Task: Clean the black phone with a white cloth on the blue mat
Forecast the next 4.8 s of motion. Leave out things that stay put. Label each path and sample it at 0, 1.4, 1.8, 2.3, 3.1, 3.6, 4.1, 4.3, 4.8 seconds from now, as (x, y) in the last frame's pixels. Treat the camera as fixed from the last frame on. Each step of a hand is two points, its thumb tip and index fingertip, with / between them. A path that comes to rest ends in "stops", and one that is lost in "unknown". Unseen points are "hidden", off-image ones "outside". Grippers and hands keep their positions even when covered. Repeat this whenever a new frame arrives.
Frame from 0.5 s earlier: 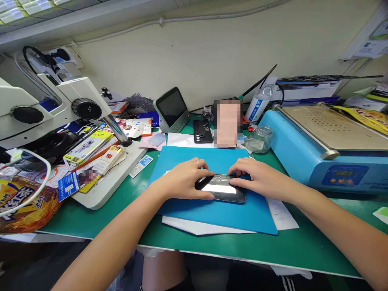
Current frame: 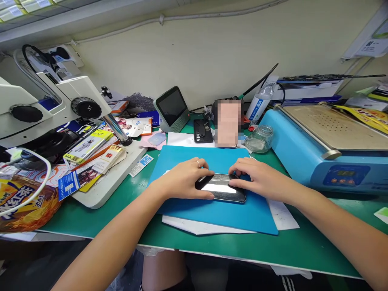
left hand: (214, 198)/(216, 176) (214, 198)/(216, 177) (214, 198)/(216, 177) (208, 197)/(210, 176) (209, 199)/(208, 177) (209, 202)/(210, 176) (208, 200)/(209, 177) (209, 200)/(209, 177) (210, 205)/(209, 177)
right hand: (228, 182)/(229, 178) (227, 181)/(226, 178) (226, 184)/(225, 177) (226, 184)/(225, 178) (228, 208)/(219, 189) (230, 212)/(218, 186) (227, 206)/(214, 187) (227, 204)/(216, 190) (231, 200)/(216, 183)

